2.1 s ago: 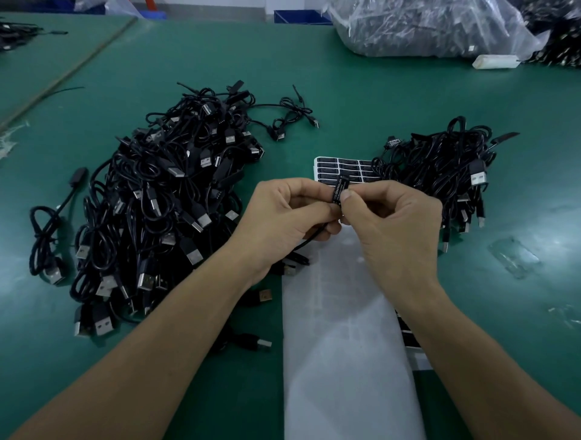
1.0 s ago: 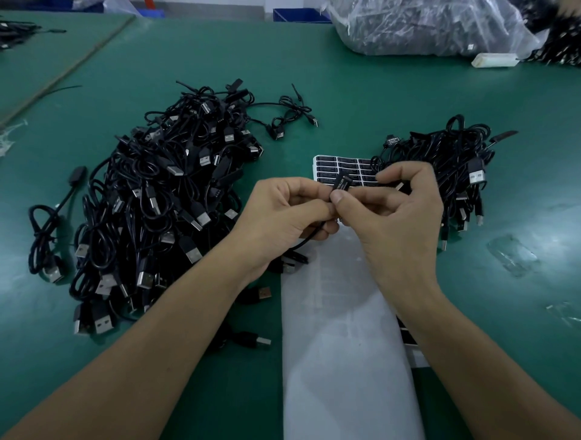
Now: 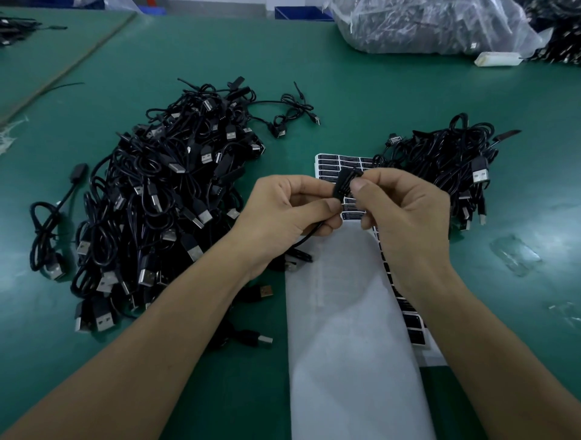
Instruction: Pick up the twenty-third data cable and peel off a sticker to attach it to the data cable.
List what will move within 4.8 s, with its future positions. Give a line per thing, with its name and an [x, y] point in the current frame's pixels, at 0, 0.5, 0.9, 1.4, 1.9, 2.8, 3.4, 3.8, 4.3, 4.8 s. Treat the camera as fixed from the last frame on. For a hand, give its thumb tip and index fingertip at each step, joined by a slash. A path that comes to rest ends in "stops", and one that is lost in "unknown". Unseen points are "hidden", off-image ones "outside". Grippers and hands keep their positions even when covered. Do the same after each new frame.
small black printed sticker: [350, 181] [345, 186] [345, 186] [343, 187] [344, 188] [343, 187] stops
right hand: [355, 178]/[353, 184] [349, 183]/[346, 188] [348, 186]/[347, 189] [347, 183]/[347, 186] [349, 183]/[347, 188] [346, 185]/[346, 189] [345, 185]/[345, 188] [344, 185]/[346, 185] [340, 188]/[347, 182] [339, 188]/[354, 168]

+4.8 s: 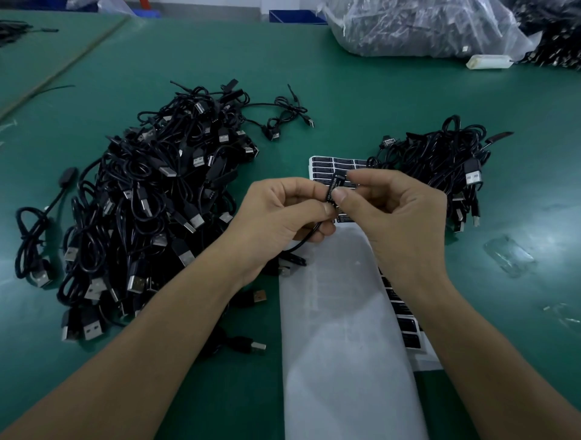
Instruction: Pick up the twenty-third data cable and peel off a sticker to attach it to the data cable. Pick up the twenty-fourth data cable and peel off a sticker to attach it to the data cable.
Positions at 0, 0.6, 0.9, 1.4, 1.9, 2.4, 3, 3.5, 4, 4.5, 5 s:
black coiled USB data cable: [303, 241] [292, 265] [298, 207] [377, 153] [438, 149] stops
black coiled USB data cable: hidden hidden hidden hidden hidden hidden [249, 97] [310, 156] [286, 179] [330, 198] [308, 171]
small black printed sticker: [335, 187] [342, 193] [315, 118] hidden hidden hidden hidden hidden hidden hidden hidden
left hand: [330, 211]/[334, 204] [349, 209]/[334, 214] [330, 124]/[330, 129] [213, 81]/[246, 104] [275, 236]/[274, 232] [228, 175]/[204, 149] [236, 93]/[229, 116] [299, 149]/[297, 164] [275, 193]/[286, 165] [342, 170]/[315, 216] [304, 171]/[297, 192]
right hand: [334, 190]/[349, 170] [357, 170]/[348, 212] [284, 234]/[287, 206] [367, 157]/[363, 164] [436, 106]/[455, 100] [336, 207]/[330, 212] [339, 209]/[332, 216] [328, 205]/[355, 141] [357, 178]/[379, 167] [335, 211]/[337, 199] [311, 233]/[353, 190]

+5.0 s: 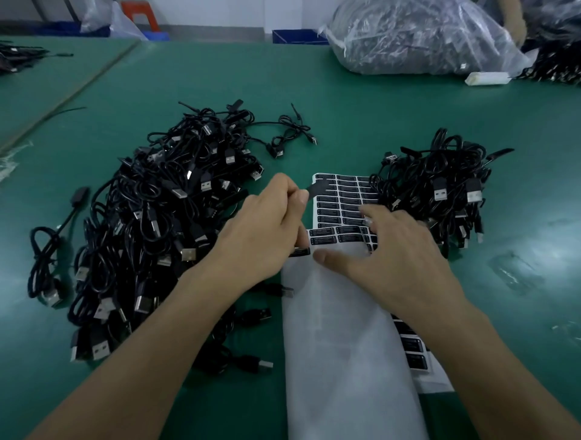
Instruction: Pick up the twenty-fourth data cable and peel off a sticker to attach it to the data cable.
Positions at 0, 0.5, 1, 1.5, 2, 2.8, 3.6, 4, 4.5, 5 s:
black coiled USB data cable: [311, 191] [299, 189] [300, 192] [301, 192] [301, 192] [269, 174] [283, 182] [317, 191] [338, 208] [335, 217]
white backing sheet with black stickers: [345, 341] [358, 329] [356, 327] [351, 329] [342, 330] [359, 335] [361, 346] stops
small black printed sticker: hidden [313, 235] [315, 228] [317, 222] [320, 215] [308, 222] [324, 227] [359, 183] [358, 185] [355, 191]
left hand: [307, 191]/[301, 211] [321, 186]/[296, 225] [335, 244]/[292, 221] [344, 243]/[301, 221] [324, 243]/[289, 220] [299, 217]/[266, 204] [318, 227]/[279, 210] [311, 192]/[301, 215] [330, 214]/[338, 214] [339, 232]/[347, 220]
right hand: [315, 251]/[355, 207] [335, 230]/[352, 184] [348, 225]/[361, 181] [336, 230]/[350, 187] [335, 231]/[346, 191] [359, 230]/[379, 177] [331, 234]/[334, 234] [357, 197]/[358, 196] [354, 197]/[355, 197] [353, 198]/[355, 203]

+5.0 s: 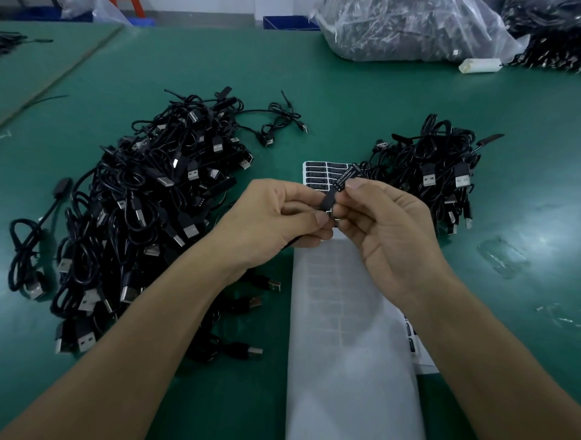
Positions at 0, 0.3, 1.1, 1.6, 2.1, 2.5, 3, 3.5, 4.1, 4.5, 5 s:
black coiled USB data cable: [324, 205] [323, 207] [297, 240] [296, 242] stops
small black printed sticker: [344, 178] [339, 182] [330, 193] [327, 197] [328, 197] [328, 198] [330, 199] [329, 199] [327, 202] [329, 203] [331, 197]
left hand: [328, 220]/[336, 208] [329, 221]/[329, 216] [328, 219]/[325, 215] [329, 221]/[326, 218] [331, 222]/[326, 219] [330, 225]/[324, 219] [331, 226]/[324, 220] [335, 226]/[330, 222] [333, 228]/[324, 220] [330, 229]/[320, 220] [330, 230]/[329, 221]
right hand: [342, 186]/[343, 190] [336, 190]/[335, 195] [329, 194]/[328, 205] [330, 198]/[328, 206] [331, 198]/[328, 206] [331, 197]/[329, 209] [332, 200]/[331, 215] [333, 202]/[332, 212] [331, 204]/[332, 215] [332, 206]/[333, 217] [323, 200]/[332, 208]

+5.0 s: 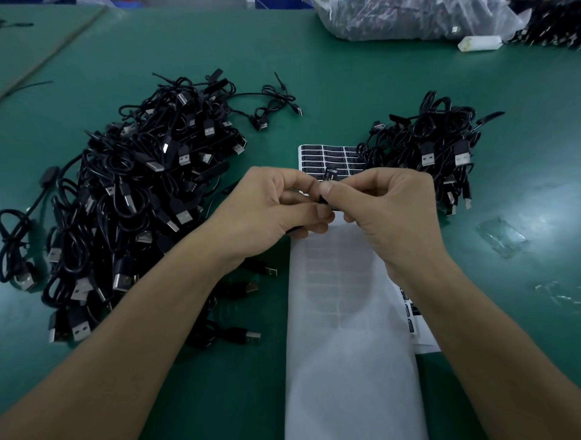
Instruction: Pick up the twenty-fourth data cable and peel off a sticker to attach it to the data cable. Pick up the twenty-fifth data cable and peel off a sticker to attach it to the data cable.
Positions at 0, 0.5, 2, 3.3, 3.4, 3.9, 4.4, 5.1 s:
black coiled USB data cable: [294, 229] [295, 227] [265, 202] [444, 120] stops
black coiled USB data cable: hidden hidden hidden [243, 186] [248, 179] [309, 149] [306, 164] [309, 162]
left hand: [329, 212]/[327, 202] [329, 209]/[331, 201] [249, 62]/[260, 76] [231, 191]/[225, 180] [248, 174]/[233, 172] [294, 131]/[299, 171] [295, 163]/[297, 178] [293, 156]/[305, 173]
right hand: [320, 180]/[330, 189] [320, 181]/[333, 183] [262, 225]/[258, 222] [332, 189]/[327, 199] [328, 193]/[323, 205] [335, 197]/[332, 177] [333, 231]/[368, 191] [329, 217]/[355, 185]

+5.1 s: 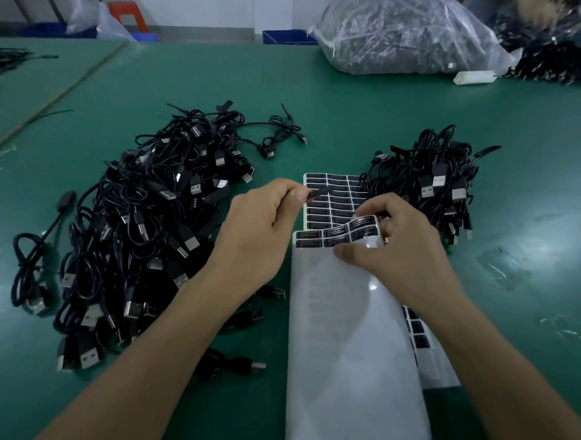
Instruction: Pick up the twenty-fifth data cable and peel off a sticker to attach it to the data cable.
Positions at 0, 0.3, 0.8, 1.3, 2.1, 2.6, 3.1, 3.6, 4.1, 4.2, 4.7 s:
black coiled USB data cable: [313, 193] [308, 192] [323, 189] [308, 193] [298, 190] [263, 175] [285, 183] [290, 184] [295, 186] [297, 187] [339, 213]
white backing sheet with black stickers: [353, 337] [351, 334] [349, 330] [343, 331] [342, 334] [345, 343] [340, 344] stops
small black printed sticker: hidden hidden [333, 213] [330, 217] [337, 220] [318, 216] [324, 228] [329, 213] [335, 218] [341, 214] [368, 170]
left hand: [298, 188]/[309, 203] [294, 175]/[283, 222] [311, 190]/[315, 229] [345, 223]/[303, 224] [334, 234]/[288, 218] [305, 211]/[264, 208] [322, 219]/[274, 214] [326, 229]/[281, 212] [328, 226]/[284, 221] [330, 199]/[304, 224] [330, 212]/[333, 257]
right hand: [332, 245]/[357, 215] [359, 225]/[339, 195] [338, 219]/[348, 207] [338, 229]/[346, 207] [335, 226]/[341, 212] [361, 234]/[367, 225] [321, 226]/[328, 233] [331, 218]/[326, 228] [337, 217]/[334, 229] [344, 210]/[341, 221] [341, 209]/[364, 173]

